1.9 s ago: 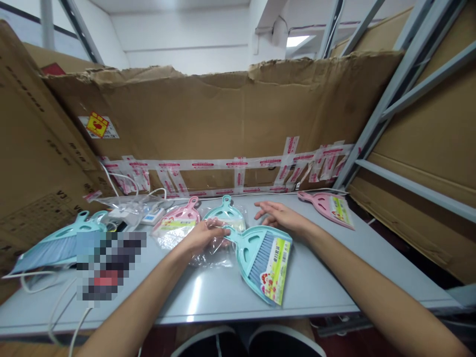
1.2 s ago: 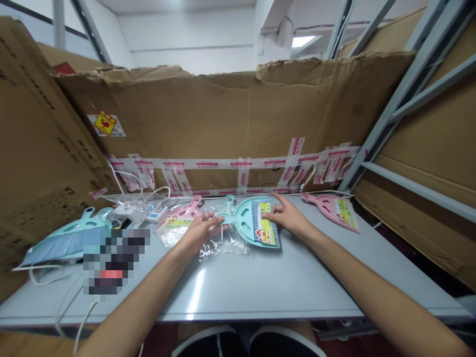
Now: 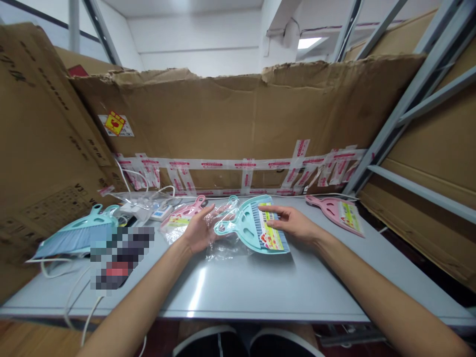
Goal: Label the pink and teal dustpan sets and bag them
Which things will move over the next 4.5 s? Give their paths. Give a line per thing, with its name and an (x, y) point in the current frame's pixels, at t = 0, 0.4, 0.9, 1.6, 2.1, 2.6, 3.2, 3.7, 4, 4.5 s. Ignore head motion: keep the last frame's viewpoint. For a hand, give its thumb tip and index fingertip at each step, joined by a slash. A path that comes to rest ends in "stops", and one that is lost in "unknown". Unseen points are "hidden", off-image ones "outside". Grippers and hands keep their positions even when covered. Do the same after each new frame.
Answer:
teal dustpan and brush set with label: (254, 225) (252, 239) (254, 211) (244, 229) (255, 204) (249, 208) stops
clear plastic bag: (227, 233) (230, 238) (231, 220) (228, 228) (236, 209) stops
left hand: (217, 204)/(227, 209) (216, 201)/(234, 205) (215, 201)/(223, 203) (217, 208)/(230, 210) (207, 205)/(235, 203) (241, 219)/(241, 206) (243, 219)/(241, 209) (243, 220)/(241, 209) (241, 218)/(241, 212) (244, 222)/(242, 209)
right hand: (266, 224)/(258, 209) (264, 233)/(253, 217) (266, 212)/(264, 197) (259, 226)/(253, 208) (268, 207)/(269, 190) (256, 224)/(261, 190) (249, 229)/(261, 191) (246, 231)/(257, 194) (248, 228)/(259, 193) (247, 224)/(251, 204)

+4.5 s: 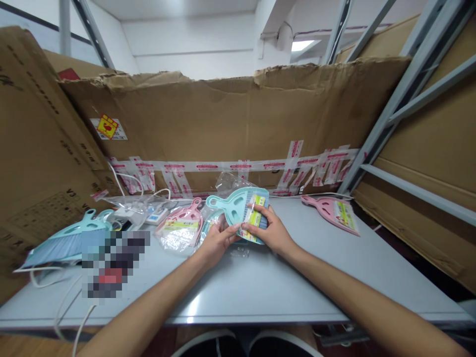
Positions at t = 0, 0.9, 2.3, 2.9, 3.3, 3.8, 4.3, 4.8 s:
left hand: (239, 224)/(237, 211) (234, 216)/(235, 209) (231, 219)/(227, 212) (228, 216)/(226, 213) (233, 218)/(232, 214) (222, 207)/(230, 208) (226, 210)/(228, 212) (236, 218)/(234, 212)
right hand: (243, 226)/(247, 206) (244, 226)/(248, 199) (258, 210)/(261, 215) (252, 217)/(254, 231) (249, 222)/(255, 232) (249, 219)/(253, 228) (246, 224)/(246, 228) (247, 221)/(250, 228)

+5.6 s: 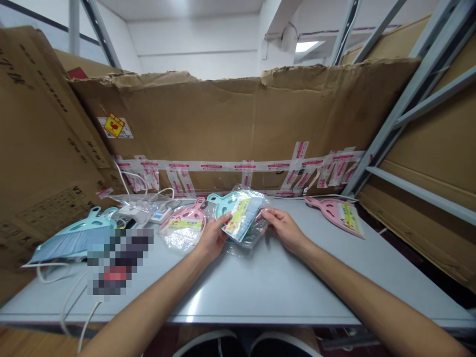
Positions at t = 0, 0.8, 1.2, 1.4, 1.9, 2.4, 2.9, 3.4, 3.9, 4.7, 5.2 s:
teal dustpan and brush set with label: (240, 213) (243, 213) (246, 218) (249, 228) (259, 273) (279, 224) stops
clear plastic bag: (244, 218) (252, 214) (255, 219) (258, 230) (267, 285) (282, 232) stops
clear plastic bag: (141, 203) (141, 203) (141, 203) (141, 203) (141, 203) (141, 203) (141, 203) (145, 212) (187, 214) (218, 225) (220, 225)
left hand: (231, 212)/(232, 211) (217, 207)/(219, 211) (221, 207)/(220, 215) (224, 209)/(222, 216) (238, 219)/(239, 228) (193, 200)/(200, 201) (159, 197)/(174, 200) (173, 194)/(185, 200) (198, 233)/(178, 253) (217, 216)/(212, 213) (223, 221)/(215, 213)
right hand: (262, 212)/(260, 220) (268, 216)/(270, 222) (269, 212)/(266, 213) (280, 196)/(269, 202) (262, 249)/(249, 229) (282, 215)/(282, 211) (310, 196)/(312, 198) (323, 201)/(331, 201) unknown

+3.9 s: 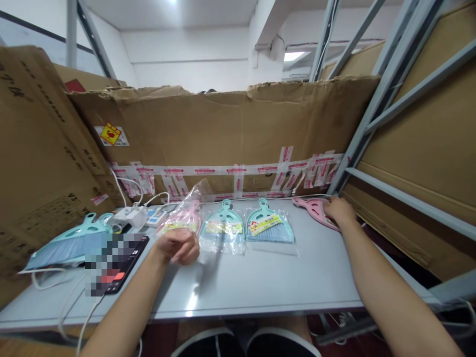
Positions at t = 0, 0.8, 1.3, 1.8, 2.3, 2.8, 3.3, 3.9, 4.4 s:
pink dustpan and brush set with label: (321, 211) (321, 211) (321, 211) (321, 211) (317, 211) (317, 211) (316, 212) (313, 204) (295, 210)
clear plastic bag: (183, 214) (212, 225) (214, 225) (216, 224) (214, 226) (214, 226) (214, 226) (216, 227) (218, 228)
left hand: (193, 233)/(175, 252) (212, 217)/(206, 215) (217, 222)/(210, 215) (217, 223)/(211, 215) (213, 218)/(209, 214) (209, 216)/(206, 214) (208, 216)/(205, 215) (219, 223)/(217, 215) (216, 229)/(225, 223)

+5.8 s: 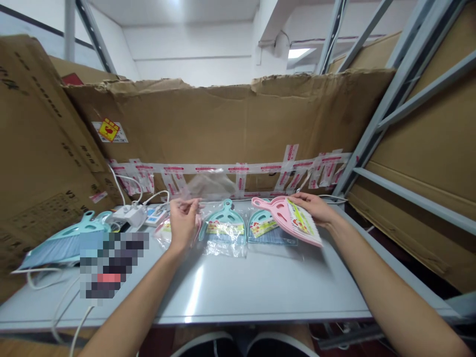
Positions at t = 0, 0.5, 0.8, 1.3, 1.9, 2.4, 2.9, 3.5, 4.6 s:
pink dustpan and brush set with label: (292, 218) (274, 237) (261, 251) (265, 226) (277, 225) (282, 232) (285, 240) (277, 241) (262, 235)
clear plastic bag: (208, 198) (212, 203) (213, 205) (217, 213) (220, 217) (230, 233) (232, 239) (225, 228) (234, 234)
right hand: (289, 200)/(290, 200) (270, 212)/(271, 214) (257, 220)/(258, 222) (272, 202)/(272, 204) (279, 200)/(280, 201) (272, 210)/(273, 211) (271, 216)/(271, 217) (265, 216)/(264, 217) (262, 210)/(265, 210)

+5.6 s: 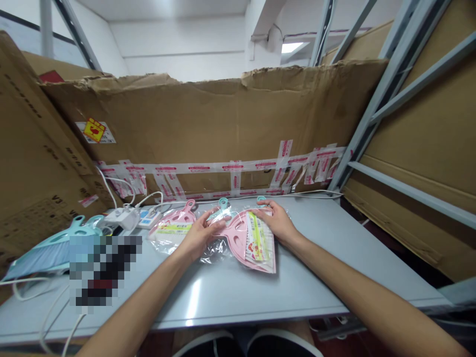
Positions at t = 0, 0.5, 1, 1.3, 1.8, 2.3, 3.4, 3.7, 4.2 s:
pink dustpan and brush set with label: (249, 240) (247, 241) (244, 235) (226, 211) (212, 202) (206, 205) (227, 221) (226, 225) (224, 227)
clear plastic bag: (237, 236) (245, 241) (243, 236) (226, 218) (215, 208) (210, 208) (227, 223) stops
left hand: (226, 222)/(221, 208) (221, 220)/(228, 217) (218, 223)/(227, 217) (200, 214)/(208, 208) (186, 206)/(195, 199) (189, 205)/(200, 202) (208, 209)/(212, 206) (207, 207)/(210, 203) (201, 203)/(206, 197)
right hand: (251, 211)/(258, 205) (249, 211)/(257, 205) (254, 208)/(254, 210) (261, 203)/(257, 205) (104, 290)/(110, 283) (179, 222)/(172, 217) (249, 200)/(248, 199) stops

